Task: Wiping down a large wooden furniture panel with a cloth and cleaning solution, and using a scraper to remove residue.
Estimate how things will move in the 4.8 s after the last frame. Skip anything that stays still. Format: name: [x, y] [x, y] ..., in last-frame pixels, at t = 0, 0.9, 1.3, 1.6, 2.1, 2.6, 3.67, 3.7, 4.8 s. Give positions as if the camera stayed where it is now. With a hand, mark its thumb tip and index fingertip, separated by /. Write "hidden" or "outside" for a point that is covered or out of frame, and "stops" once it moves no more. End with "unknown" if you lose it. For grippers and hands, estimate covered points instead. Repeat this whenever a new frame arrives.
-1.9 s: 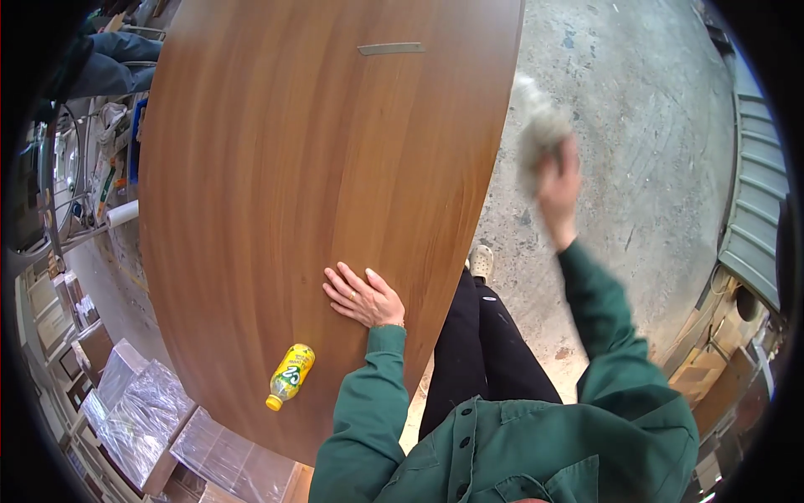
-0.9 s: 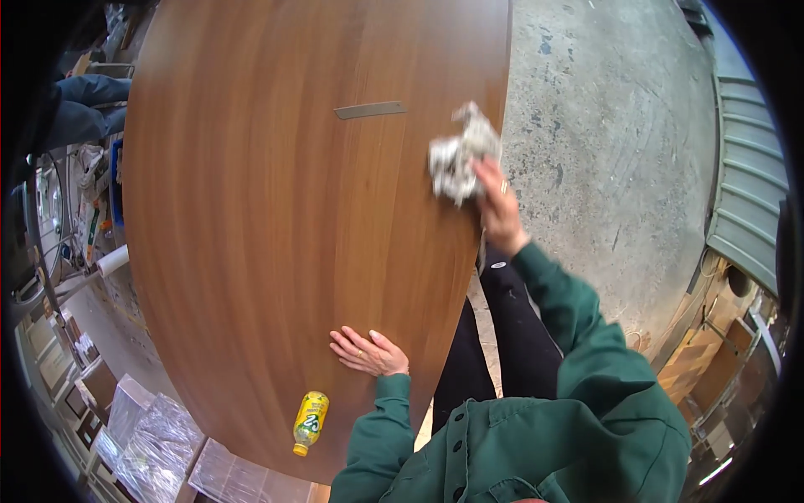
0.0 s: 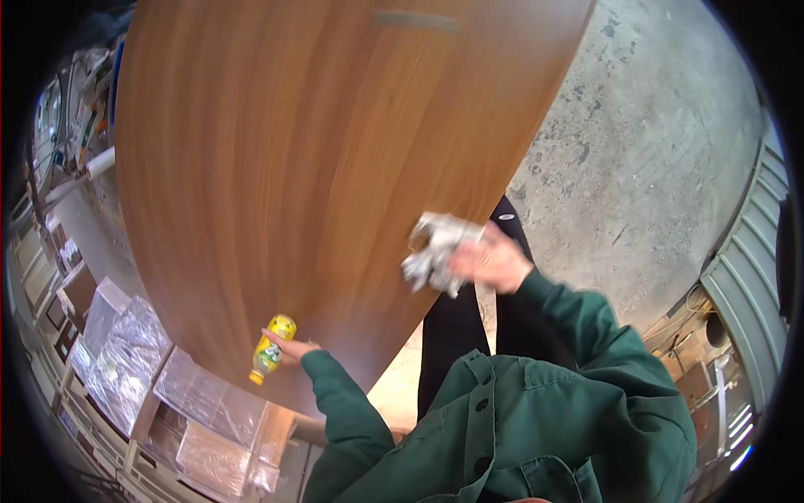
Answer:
white cloth rag: [438, 251] [514, 246] [434, 145] [428, 133] stops
yellow plastic bottle: [273, 347] [286, 120] stops
left hand: [273, 323]/[272, 334] [410, 190]/[351, 169] [431, 168]/[417, 140] [430, 152]/[406, 128] [427, 152]/[406, 130] [429, 152]/[409, 132] [427, 153]/[406, 131] [429, 153]/[408, 131] [423, 153]/[403, 136]
right hand: [486, 259]/[466, 254] [537, 242]/[543, 228] [512, 195]/[518, 177] [534, 153]/[536, 142] [537, 151]/[537, 140] [565, 111]/[556, 109] [572, 81]/[566, 79] [576, 76]/[570, 74] [573, 66]/[575, 63]

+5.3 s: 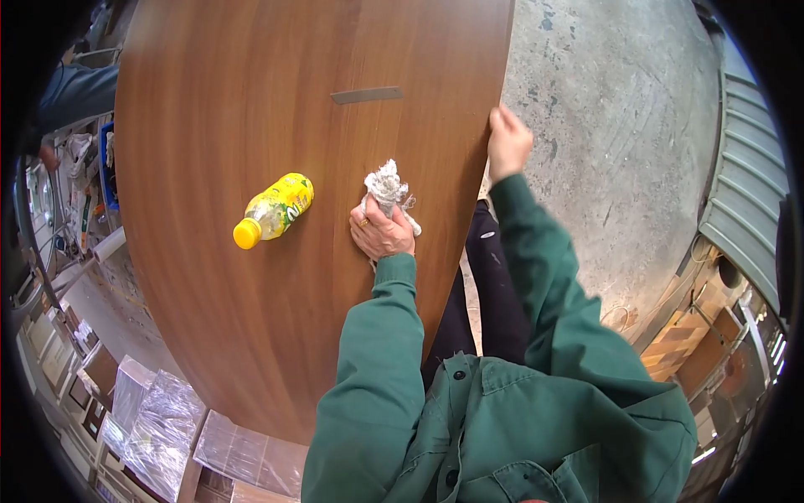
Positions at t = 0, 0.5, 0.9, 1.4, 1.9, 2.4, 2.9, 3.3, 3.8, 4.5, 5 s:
white cloth rag: [387, 190] [391, 185] [385, 192] [385, 190] [381, 193] [382, 194] [382, 194] [387, 211] [372, 236] outside [418, 17]
left hand: [391, 203]/[371, 196] [394, 200]/[375, 194] [392, 203]/[373, 195] [390, 203]/[372, 196] [381, 205]/[362, 199] [384, 205]/[365, 199] [385, 203]/[368, 199] [389, 213]/[373, 208] [363, 285]/[358, 274] [354, 103]/[319, 85] [333, 221]/[284, 246]
right hand: [498, 100]/[501, 95] [510, 62]/[510, 60] [498, 76]/[500, 73] [502, 48]/[505, 47] [492, 53]/[494, 50] [499, 44]/[500, 41] [501, 50]/[497, 52] [503, 194]/[503, 171] [400, 243]/[374, 234] [534, 51]/[521, 35] [481, 42]/[461, 24]

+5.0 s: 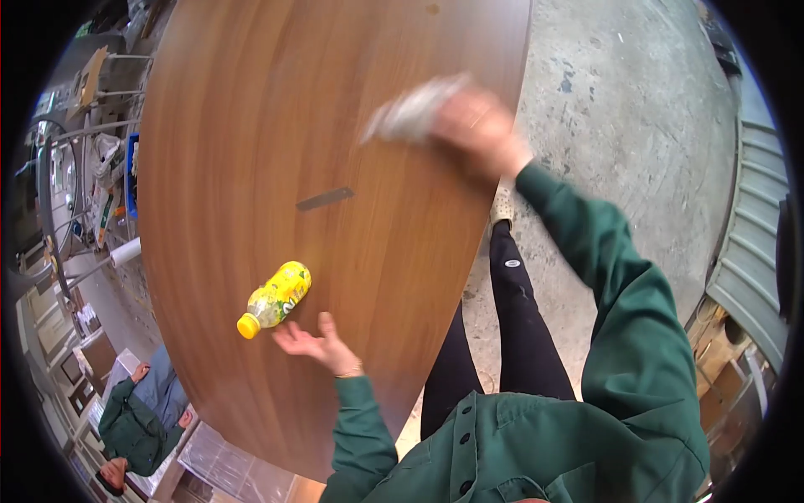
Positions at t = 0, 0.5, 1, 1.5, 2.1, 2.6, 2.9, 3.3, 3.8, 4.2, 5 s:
white cloth rag: [415, 112] [571, 120] [539, 151] [545, 154] [530, 15] [498, 53] outside [484, 86] [507, 9] [487, 266] [404, 150]
yellow plastic bottle: [276, 298] [334, 268] [527, 213] [528, 206] [326, 59] [300, 51] stops
left hand: [324, 311]/[282, 325] [363, 252]/[302, 247] [543, 239]/[511, 182] [545, 227]/[511, 185] [357, 50]/[298, 46] [373, 117]/[321, 119] [421, 163]/[383, 142] [420, 165]/[383, 144] [425, 159]/[389, 138] [468, 205]/[440, 173] [415, 165]/[403, 135]
right hand: [477, 139]/[457, 121] [594, 130]/[576, 119] [563, 163]/[545, 160] [566, 166]/[549, 163] [541, 43]/[536, 17] [522, 80]/[509, 47] outside [509, 125]/[509, 78] [521, 53]/[525, 19] [498, 273]/[486, 272] [516, 80]/[511, 84]

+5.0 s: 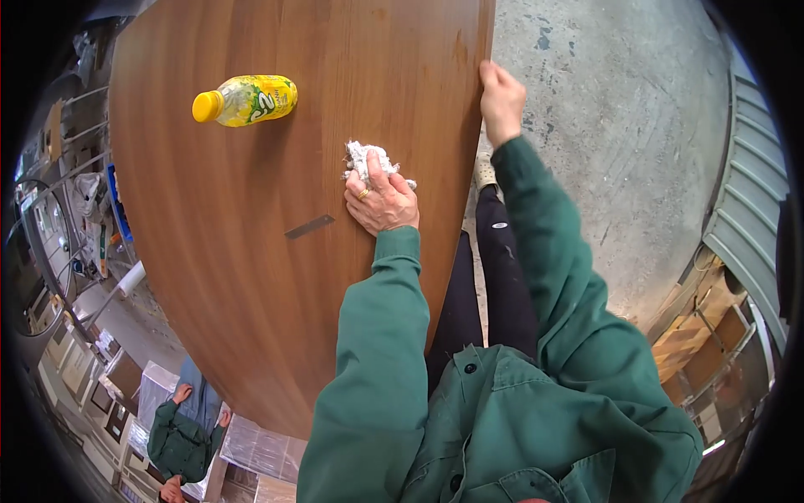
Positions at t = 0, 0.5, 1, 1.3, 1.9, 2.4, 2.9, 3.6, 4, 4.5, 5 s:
right hand: [480, 72]/[475, 73] [473, 142]/[473, 135] [473, 120]/[471, 117] [483, 85]/[478, 89] [469, 144]/[470, 137] [480, 96]/[477, 92] [481, 85]/[480, 83] [490, 50]/[489, 48] [481, 49]/[482, 49] [482, 47]/[486, 43] [486, 2]/[489, 2]

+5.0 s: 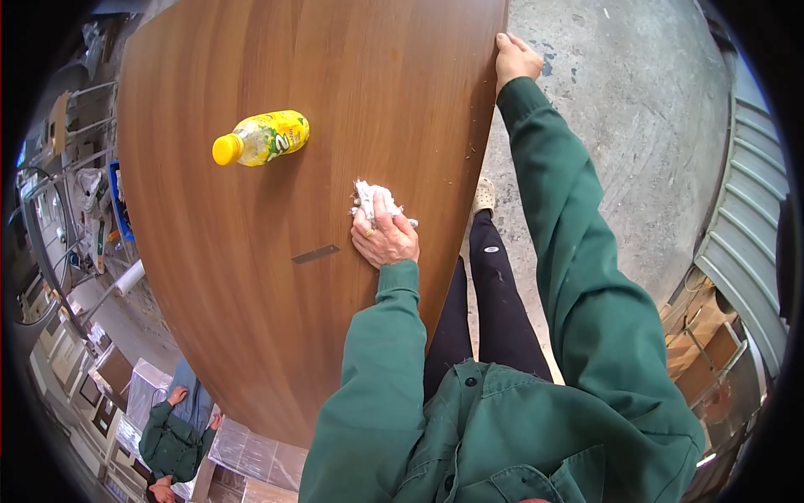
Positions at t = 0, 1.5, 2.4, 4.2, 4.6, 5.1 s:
right hand: [498, 43]/[501, 42] [497, 18]/[502, 14] [499, 13]/[503, 7] outside outside outside

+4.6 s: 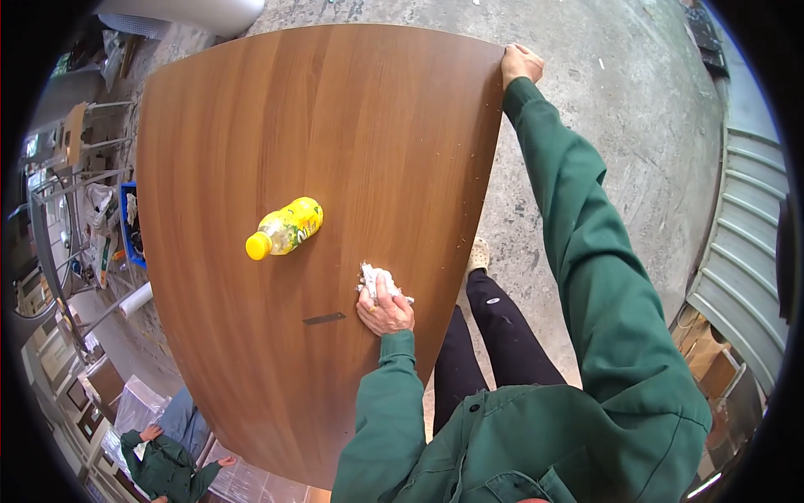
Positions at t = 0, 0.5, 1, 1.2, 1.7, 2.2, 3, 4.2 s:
white cloth rag: [378, 282] [377, 284] [373, 285] [380, 280] [371, 286] [409, 331] [543, 31] [491, 119]
left hand: [391, 292]/[378, 277] [392, 291]/[378, 277] [390, 293]/[376, 278] [392, 291]/[378, 277] [404, 282]/[391, 269] [395, 345]/[389, 319] [385, 363]/[382, 356] unknown
right hand: [508, 48]/[510, 49] [508, 48]/[507, 55] [507, 54]/[508, 58] [510, 49]/[511, 54] [569, 90]/[573, 88] [430, 358]/[427, 318] [558, 76]/[552, 67] [498, 159]/[500, 123]

